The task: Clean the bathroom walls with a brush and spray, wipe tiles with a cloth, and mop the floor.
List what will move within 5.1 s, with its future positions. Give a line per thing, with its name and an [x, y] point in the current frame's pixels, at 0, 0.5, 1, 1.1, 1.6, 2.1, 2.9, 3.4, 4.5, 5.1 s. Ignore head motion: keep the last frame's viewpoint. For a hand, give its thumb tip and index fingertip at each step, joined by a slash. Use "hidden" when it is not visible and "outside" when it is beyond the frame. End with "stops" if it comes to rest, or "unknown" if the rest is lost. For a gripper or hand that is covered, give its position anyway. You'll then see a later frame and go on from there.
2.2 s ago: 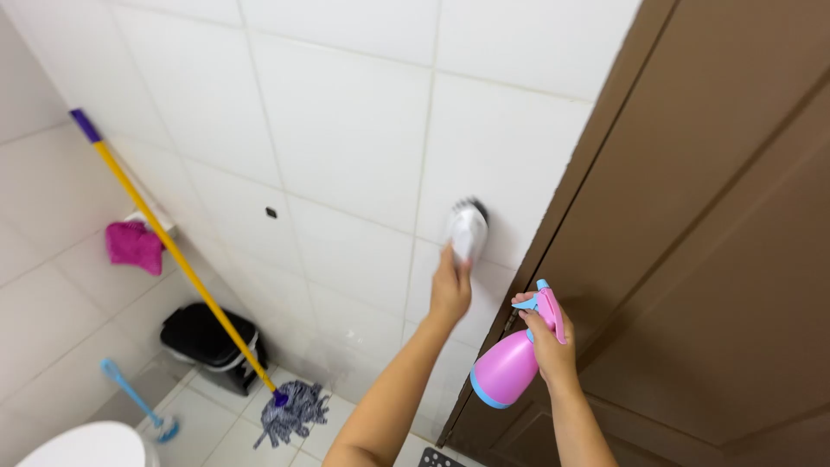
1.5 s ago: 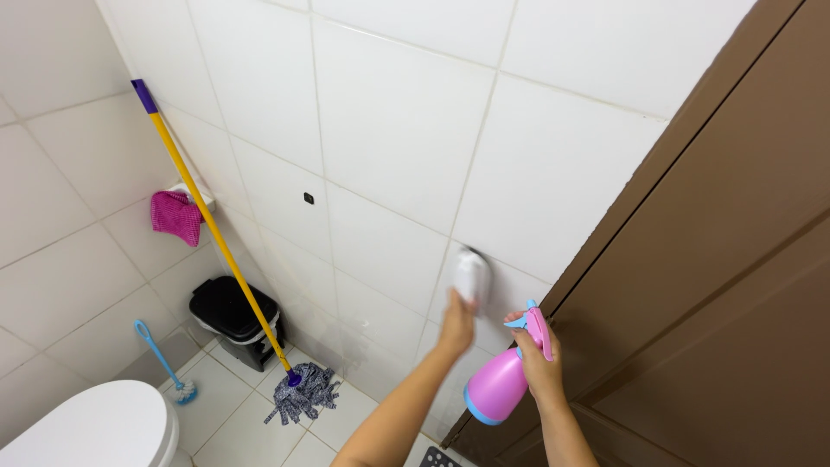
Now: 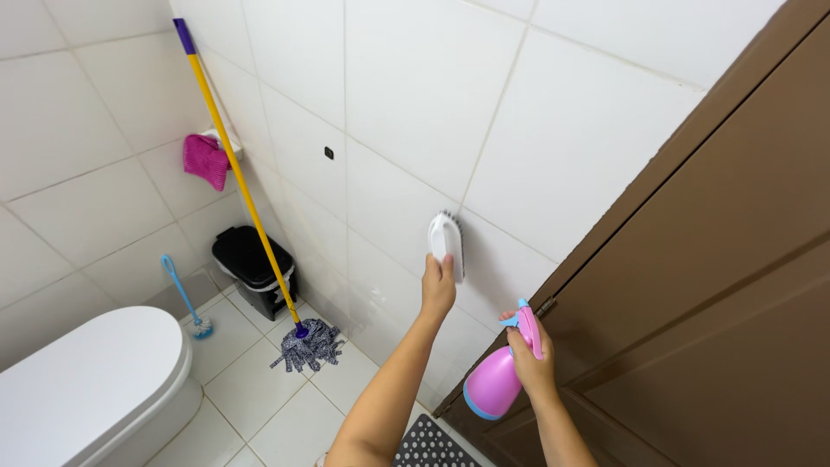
white scrub brush with dark bristles: [446, 246] [407, 193] [348, 142] [373, 159] [444, 189] [504, 249] [378, 250] [350, 210] [399, 305] [395, 356]
pink and blue spray bottle: [499, 372] [429, 300] [395, 274] [393, 273] [432, 307] [474, 342] [457, 367] [386, 307] [436, 390] [436, 411]
left hand: [449, 257]/[444, 266] [403, 201]/[406, 210] [344, 147]/[350, 159] [371, 169]/[374, 173] [436, 209]/[434, 202] [498, 273]/[493, 261] [386, 264]/[379, 264] [355, 213]/[351, 224] [395, 306]/[399, 318] [393, 359]/[399, 367]
right hand: [513, 330]/[505, 317] [445, 261]/[441, 249] [411, 239]/[407, 228] [411, 237]/[409, 223] [454, 273]/[455, 257] [499, 306]/[497, 293] [479, 333]/[474, 319] [400, 272]/[396, 259] [448, 351]/[449, 336] [452, 375]/[452, 362]

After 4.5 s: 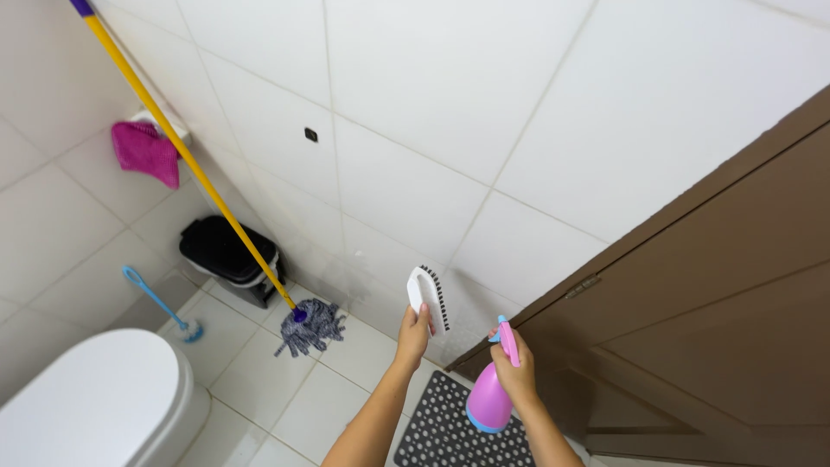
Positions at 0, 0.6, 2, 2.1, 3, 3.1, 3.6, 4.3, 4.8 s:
white scrub brush with dark bristles: [428, 298] [432, 350] [427, 249] [403, 248] [372, 193] [378, 207] [408, 257] [436, 308] [436, 310]
pink and blue spray bottle: [493, 388] [493, 405] [478, 374] [462, 365] [362, 349] [361, 352] [371, 338] [404, 363] [407, 365]
left hand: [424, 301]/[430, 311] [432, 354]/[438, 360] [428, 265]/[425, 266] [402, 258]/[398, 256] [370, 214]/[367, 203] [377, 230]/[373, 221] [404, 274]/[406, 262] [431, 321]/[439, 315] [432, 317]/[434, 314]
right hand: [497, 345]/[495, 329] [502, 365]/[498, 351] [487, 344]/[486, 329] [474, 337]/[472, 321] [384, 327]/[387, 310] [384, 329]/[388, 313] [393, 326]/[398, 314] [425, 354]/[429, 345] [426, 354]/[430, 345]

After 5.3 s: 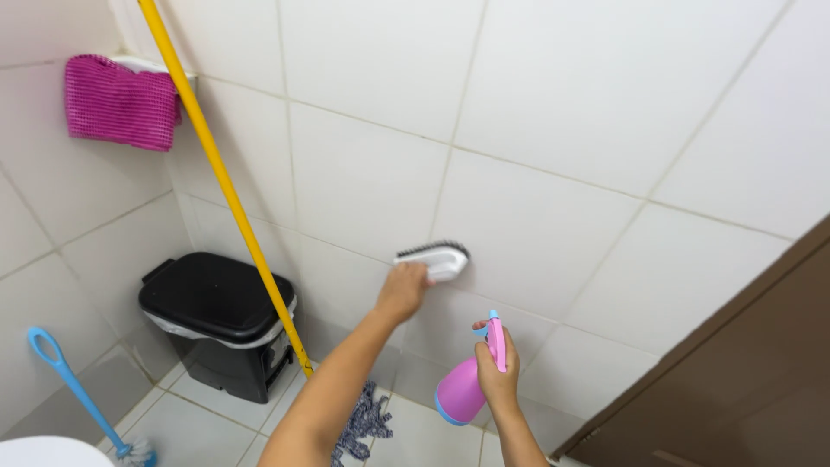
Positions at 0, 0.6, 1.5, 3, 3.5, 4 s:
white scrub brush with dark bristles: [434, 262] [359, 252] [477, 327] [404, 326] [425, 253] [769, 59]
pink and blue spray bottle: [467, 384] [411, 344] [502, 431] [482, 431] [478, 377] outside
left hand: [431, 279]/[425, 273] [358, 258]/[362, 263] [477, 342]/[469, 332] [408, 334]/[410, 337] [426, 265]/[421, 263] [790, 67]/[753, 93]
right hand: [483, 346]/[479, 326] [423, 305]/[420, 289] [516, 385]/[514, 375] [496, 399]/[496, 383] [496, 344]/[497, 321] outside

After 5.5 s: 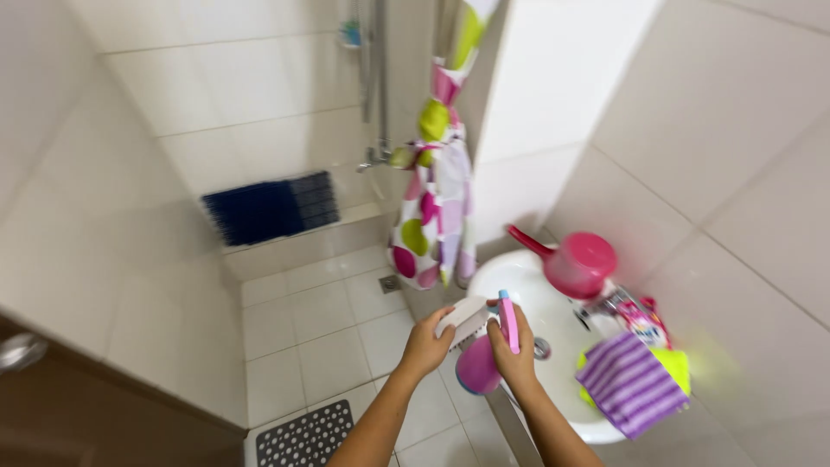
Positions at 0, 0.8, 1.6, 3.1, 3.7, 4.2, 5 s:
white scrub brush with dark bristles: [460, 320] [555, 357] stops
pink and blue spray bottle: [482, 358] [580, 336] [549, 343] [570, 319] stops
purple and white striped cloth: [630, 383] [630, 383] [630, 383] [677, 319] outside outside outside
left hand: [452, 326]/[451, 306] [551, 328]/[562, 329] [552, 349]/[578, 341] [639, 263]/[661, 240] outside outside outside
right hand: [492, 322]/[490, 305] [617, 330]/[628, 321] [567, 330]/[602, 334] [704, 279]/[716, 282] outside outside outside

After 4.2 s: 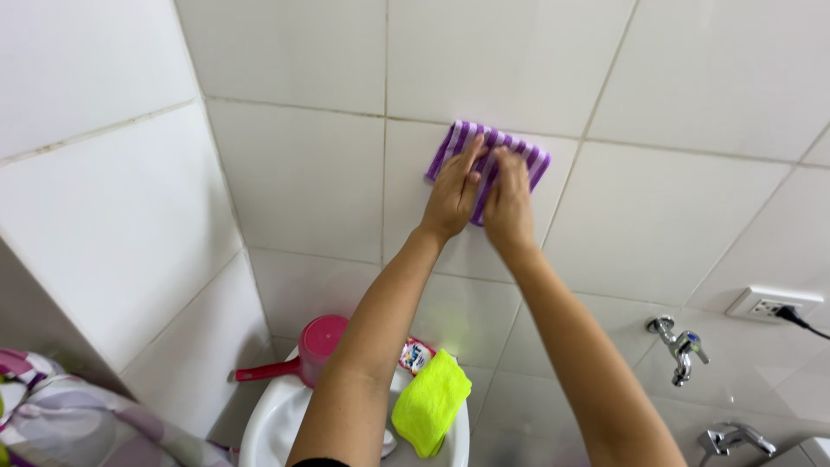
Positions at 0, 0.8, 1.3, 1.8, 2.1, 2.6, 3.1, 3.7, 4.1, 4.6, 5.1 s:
purple and white striped cloth: [488, 169] [494, 71] [398, 222] [363, 131] [348, 105] [317, 243] [274, 208] [389, 129] [420, 249] [495, 172] [571, 186]
left hand: [478, 171]/[481, 135] [492, 94]/[482, 55] [395, 241]/[384, 207] [363, 158]/[345, 119] [341, 126]/[331, 93] [313, 257]/[302, 233] [264, 219]/[254, 198] [372, 151]/[373, 117] [415, 270]/[412, 239] [495, 194]/[485, 156] [579, 223]/[565, 178]
right hand: [499, 179]/[497, 149] [479, 96]/[501, 57] [395, 248]/[404, 216] [357, 167]/[365, 127] [330, 145]/[347, 102] [314, 266]/[318, 235] [268, 225]/[268, 195] [382, 159]/[393, 122] [411, 276]/[426, 247] [493, 195]/[503, 159] [559, 216]/[584, 183]

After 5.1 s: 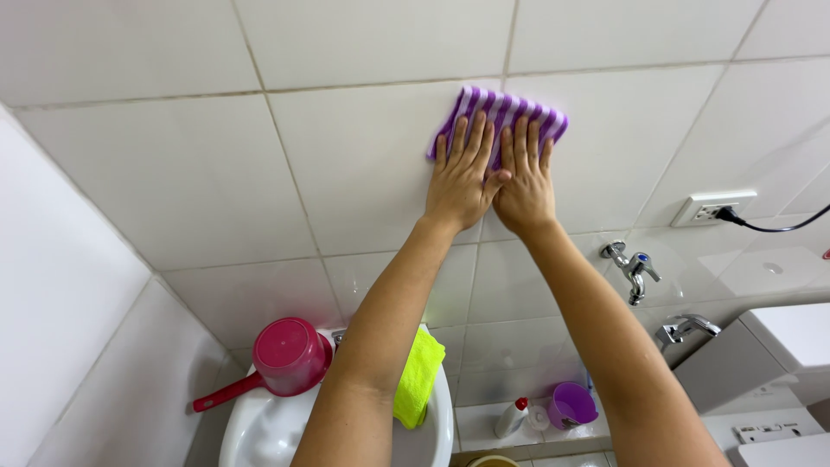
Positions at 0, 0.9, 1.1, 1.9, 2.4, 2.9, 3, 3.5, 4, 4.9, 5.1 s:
purple and white striped cloth: [497, 130] [498, 230] [523, 189] [666, 150] [601, 210] [665, 70] [676, 55] [700, 38] outside [708, 146] [637, 188]
left hand: [509, 174]/[487, 123] [503, 259]/[494, 222] [531, 223]/[524, 178] [680, 187]/[661, 140] [615, 240]/[596, 201] [678, 110]/[652, 58] [686, 101]/[662, 47] [721, 95]/[685, 32] outside/[823, 46] [713, 190]/[695, 142] [648, 219]/[625, 179]
right hand: [489, 168]/[510, 125] [495, 258]/[508, 227] [521, 217]/[536, 185] [664, 182]/[680, 145] [595, 243]/[607, 210] [646, 106]/[667, 52] [657, 93]/[676, 37] [678, 75]/[701, 19] [804, 91]/outside [691, 172]/[718, 133] [623, 217]/[634, 179]

